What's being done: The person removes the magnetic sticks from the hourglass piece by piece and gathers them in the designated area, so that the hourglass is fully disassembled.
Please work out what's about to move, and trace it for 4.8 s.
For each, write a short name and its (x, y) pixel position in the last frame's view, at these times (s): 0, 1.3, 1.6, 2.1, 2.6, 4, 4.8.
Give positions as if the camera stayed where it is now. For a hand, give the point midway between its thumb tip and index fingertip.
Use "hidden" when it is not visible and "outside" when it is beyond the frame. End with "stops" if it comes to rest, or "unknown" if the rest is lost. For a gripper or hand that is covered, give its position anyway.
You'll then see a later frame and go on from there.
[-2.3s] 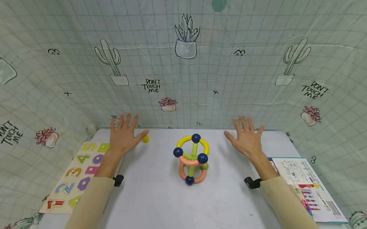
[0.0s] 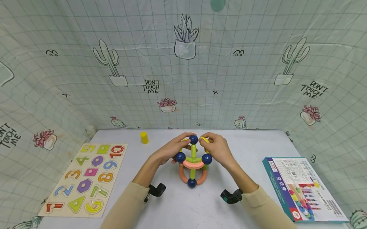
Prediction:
magnetic stick hourglass: (193, 166) (190, 171) (191, 171) (190, 171) (188, 173) stops
yellow curved magnetic stick: (206, 143) (210, 151) (211, 151) (210, 152) (207, 150) stops
dark blue magnetic ball: (194, 139) (192, 144) (192, 144) (191, 144) (193, 147) (194, 146) (195, 142)
short green magnetic stick: (194, 151) (191, 156) stops
yellow curved magnetic stick: (184, 141) (181, 146) stops
dark blue magnetic ball: (181, 157) (177, 162) (177, 162) (176, 162) (174, 162) stops
short green magnetic stick: (189, 159) (185, 164) (185, 165) (185, 165) stops
salmon curved magnetic stick: (193, 165) (189, 171) (189, 172) (189, 172) (185, 174) stops
left hand: (195, 137) (192, 142) (189, 144) stops
right hand: (200, 140) (208, 145) (208, 145) (208, 145) (201, 141) (194, 146) (196, 142)

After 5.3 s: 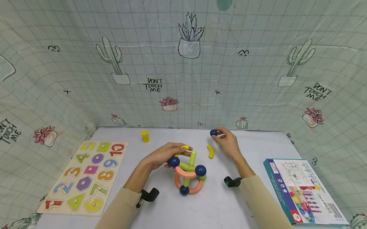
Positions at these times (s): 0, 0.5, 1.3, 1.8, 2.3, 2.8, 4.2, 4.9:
short green magnetic stick: (193, 158) (193, 158) (193, 158) (193, 158) (193, 159) (194, 158) (205, 154) (221, 173)
right hand: (214, 132) (214, 135) (216, 134) (203, 143) (194, 157) (194, 157) (205, 152) (220, 168)

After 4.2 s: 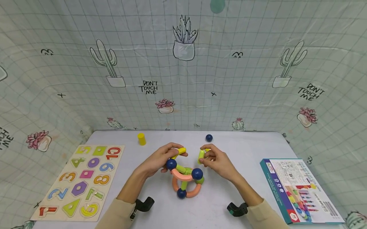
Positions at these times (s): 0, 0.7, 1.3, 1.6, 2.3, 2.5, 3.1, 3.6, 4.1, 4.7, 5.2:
short green magnetic stick: (201, 156) (217, 174) (218, 175) (220, 179) stops
yellow curved magnetic stick: (179, 152) (179, 153) (178, 152) (178, 153) (180, 153) (182, 152) (187, 148) (186, 150) (190, 154) (192, 158) (193, 157)
dark blue magnetic ball: (171, 164) (169, 165) (169, 165) (169, 165) (171, 163) (171, 162) (175, 154) (176, 152) (177, 152) stops
salmon curved magnetic stick: (181, 177) (179, 178) (178, 177) (178, 177) (178, 176) (178, 176) (178, 169) (176, 167) stops
right hand: (201, 154) (217, 169) (217, 170) (216, 165) (186, 150) (186, 151) (191, 146) (194, 146) (194, 149) (187, 152) (188, 150)

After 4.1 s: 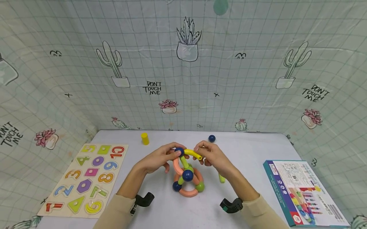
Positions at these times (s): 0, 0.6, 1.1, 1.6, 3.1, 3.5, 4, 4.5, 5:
yellow curved magnetic stick: (193, 153) (194, 157) (195, 157) (203, 154) (215, 154) (214, 154) (215, 153) (215, 153) hidden
dark blue magnetic ball: (179, 152) (181, 151) (182, 151) (181, 151) (183, 152) (183, 152) (183, 151) (185, 150) (187, 149)
right hand: (196, 149) (190, 152) (191, 150) (199, 147) (216, 149) (216, 149) (210, 143) (187, 150) (188, 150)

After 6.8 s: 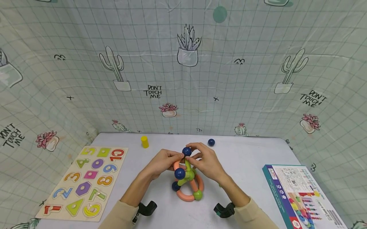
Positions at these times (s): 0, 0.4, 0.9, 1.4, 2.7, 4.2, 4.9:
dark blue magnetic ball: (187, 151) (187, 152) (188, 151) (189, 150) (219, 142) stops
right hand: (188, 152) (188, 153) (189, 151) (190, 149) (220, 141) (221, 138) (191, 162)

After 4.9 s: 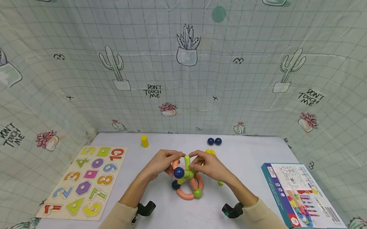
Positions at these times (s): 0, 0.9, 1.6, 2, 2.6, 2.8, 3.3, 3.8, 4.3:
short green magnetic stick: (188, 162) (191, 158) (227, 170) (227, 177) (225, 177) (225, 181) stops
salmon curved magnetic stick: (175, 163) (176, 163) (176, 163) (177, 162) (177, 162) (177, 162) (180, 160) (185, 153) (199, 151)
left hand: (184, 155) (185, 154) (186, 154) (186, 154) (186, 154) (186, 153) (188, 149) (184, 146) (188, 155)
right hand: (191, 161) (192, 157) (226, 166) (226, 173) (224, 173) (224, 167) (192, 154) (191, 151) (205, 150)

